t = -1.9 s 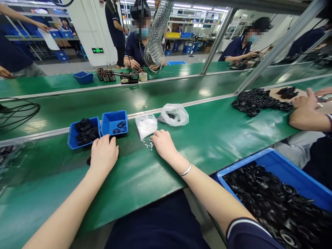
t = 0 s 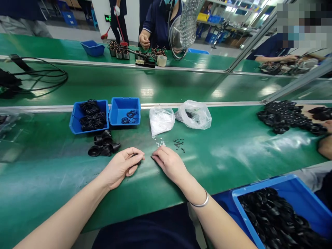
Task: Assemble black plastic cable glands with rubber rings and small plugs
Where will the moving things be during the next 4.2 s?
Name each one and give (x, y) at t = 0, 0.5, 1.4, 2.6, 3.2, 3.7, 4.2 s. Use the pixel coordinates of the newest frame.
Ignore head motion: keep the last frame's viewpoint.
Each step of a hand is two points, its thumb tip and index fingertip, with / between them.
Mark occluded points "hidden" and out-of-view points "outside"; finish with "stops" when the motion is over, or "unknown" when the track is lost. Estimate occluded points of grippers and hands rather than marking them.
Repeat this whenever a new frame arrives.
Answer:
black plastic gland housing: (133, 158) (109, 167) (110, 164) (134, 162) (121, 160) (114, 160) (109, 162)
small white plug: (151, 156) (151, 156) hidden (149, 163) hidden hidden hidden
tiny black rubber ring: hidden hidden hidden (175, 148) (147, 164) hidden hidden
left hand: (143, 155)/(144, 156) (147, 168)/(149, 157) (143, 167)/(148, 154) (149, 168)/(152, 157) stops
right hand: (155, 157)/(154, 158) (154, 157)/(152, 157) (148, 162)/(145, 163) (178, 150)/(177, 152) (151, 165)/(148, 164) (154, 175)/(146, 163) (155, 176)/(145, 164)

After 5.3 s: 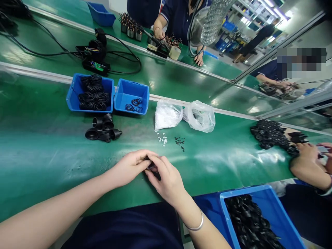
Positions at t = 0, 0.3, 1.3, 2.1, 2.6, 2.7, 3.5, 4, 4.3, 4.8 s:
black plastic gland housing: (151, 166) (147, 167) hidden (272, 150) stops
black plastic gland housing: (104, 137) (104, 137) hidden (141, 155) (140, 158) (143, 159) (147, 159) (147, 158) (146, 157) (150, 160)
small white plug: hidden hidden hidden (165, 145) (166, 145) (166, 145) (149, 160) stops
left hand: (153, 162)/(160, 156) (152, 165)/(158, 157) (134, 146)/(136, 135) (143, 146)/(153, 151) (144, 147)/(155, 156) (148, 149)/(154, 156) (149, 165)/(155, 153) (148, 163)/(154, 149) (147, 162)/(152, 147) (155, 167)/(154, 152)
right hand: (151, 171)/(150, 155) (149, 173)/(147, 159) (213, 157)/(214, 151) (168, 148)/(166, 149) (169, 149)/(166, 149) (169, 148)/(166, 148) (154, 163)/(151, 163) (153, 160)/(149, 163) (149, 158)/(147, 163) (188, 153)/(188, 153)

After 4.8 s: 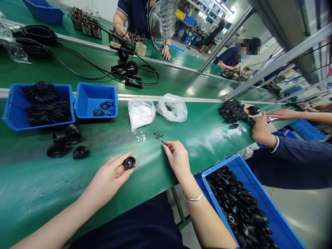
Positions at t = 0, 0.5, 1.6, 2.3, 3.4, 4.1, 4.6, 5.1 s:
black plastic gland housing: (80, 152) (80, 152) (80, 152) (80, 152) hidden (123, 161) stops
tiny black rubber ring: (163, 142) (131, 163) hidden hidden hidden hidden hidden hidden
left hand: (133, 170)/(132, 154) (131, 168)/(133, 155) (124, 170)/(132, 154) (128, 166)/(136, 157) (103, 156)/(105, 146) (127, 162)/(130, 153) (123, 160)/(131, 151) (120, 157)/(130, 153)
right hand: (167, 146)/(166, 146) (137, 168)/(132, 166) (134, 177)/(124, 164) (138, 175)/(134, 157) (182, 145)/(185, 136) (148, 139)/(146, 139) (148, 140)/(145, 140) (150, 141)/(149, 143)

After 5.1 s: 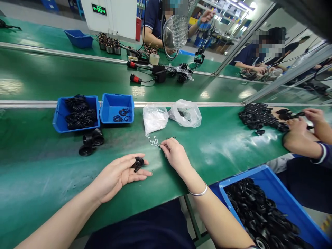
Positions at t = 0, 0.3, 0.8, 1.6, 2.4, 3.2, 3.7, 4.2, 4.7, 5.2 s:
black plastic gland housing: (137, 164) (138, 164) (140, 165) (140, 167) (145, 167) (141, 167) (138, 166) (139, 166) (138, 168) (140, 177)
small white plug: (159, 146) (160, 148) (154, 156) hidden (145, 168) hidden hidden hidden hidden hidden
tiny black rubber ring: hidden hidden hidden hidden (176, 146) (142, 166) hidden hidden hidden hidden
left hand: (136, 159)/(145, 156) (140, 161)/(146, 155) (145, 171)/(148, 157) (141, 174)/(149, 158) (149, 172)/(151, 160) (146, 173)/(150, 160) (145, 172)/(148, 159) (144, 172)/(148, 160) (144, 168)/(148, 161) (142, 173)/(149, 163)
right hand: (163, 146)/(162, 148) (163, 148)/(163, 150) (157, 157)/(155, 159) (146, 172)/(139, 168) (180, 149)/(177, 148) (146, 168)/(143, 169) (150, 179)/(141, 166) (149, 178)/(138, 165) (152, 178)/(145, 165) (143, 182)/(138, 166)

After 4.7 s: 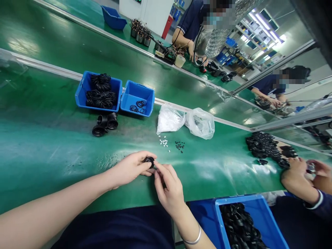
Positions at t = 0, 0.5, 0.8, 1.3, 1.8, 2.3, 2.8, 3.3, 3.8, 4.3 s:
black plastic gland housing: (149, 163) (149, 172) (146, 179) (233, 157) hidden hidden hidden hidden hidden hidden
black plastic gland housing: hidden hidden hidden hidden (113, 136) (149, 163) (142, 155) (141, 158) (145, 155) (147, 159)
small white plug: hidden hidden hidden hidden hidden (171, 151) (171, 155) (168, 156) (169, 156) (149, 159)
left hand: (154, 165)/(158, 159) (151, 169)/(159, 161) (156, 177)/(162, 163) unknown
right hand: (159, 176)/(156, 162) (149, 178)/(150, 160) (152, 190)/(153, 172) (229, 164)/(233, 160) (179, 158)/(178, 157) (175, 154)/(171, 154) (175, 157)/(172, 159) (172, 159)/(169, 161) (173, 159)/(169, 161) (153, 164)/(149, 162)

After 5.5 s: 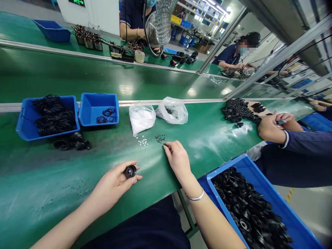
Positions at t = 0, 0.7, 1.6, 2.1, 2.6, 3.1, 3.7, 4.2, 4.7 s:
black plastic gland housing: (130, 171) (130, 170) (128, 170) (133, 180) (179, 149) (217, 116) stops
black plastic gland housing: (82, 145) (82, 145) (82, 145) (82, 145) (80, 142) (102, 155) (122, 165) (128, 168) (130, 167)
small white plug: hidden hidden hidden hidden hidden hidden (147, 144) (132, 166) hidden
tiny black rubber ring: (164, 144) (130, 169) hidden hidden hidden hidden hidden hidden hidden
left hand: (139, 177)/(138, 163) (134, 178)/(138, 163) (133, 178)/(136, 163) (128, 174)/(136, 162) (94, 150)/(86, 138) (109, 153)/(103, 149) (130, 167)/(128, 159) (131, 175)/(134, 162) (127, 175)/(133, 159)
right hand: (167, 146)/(166, 145) (134, 173)/(131, 173) (138, 182)/(126, 171) (132, 184)/(124, 170) (176, 150)/(179, 146) (166, 150)/(164, 149) (149, 145)/(149, 147) (138, 166)/(135, 168) (133, 173)/(128, 171)

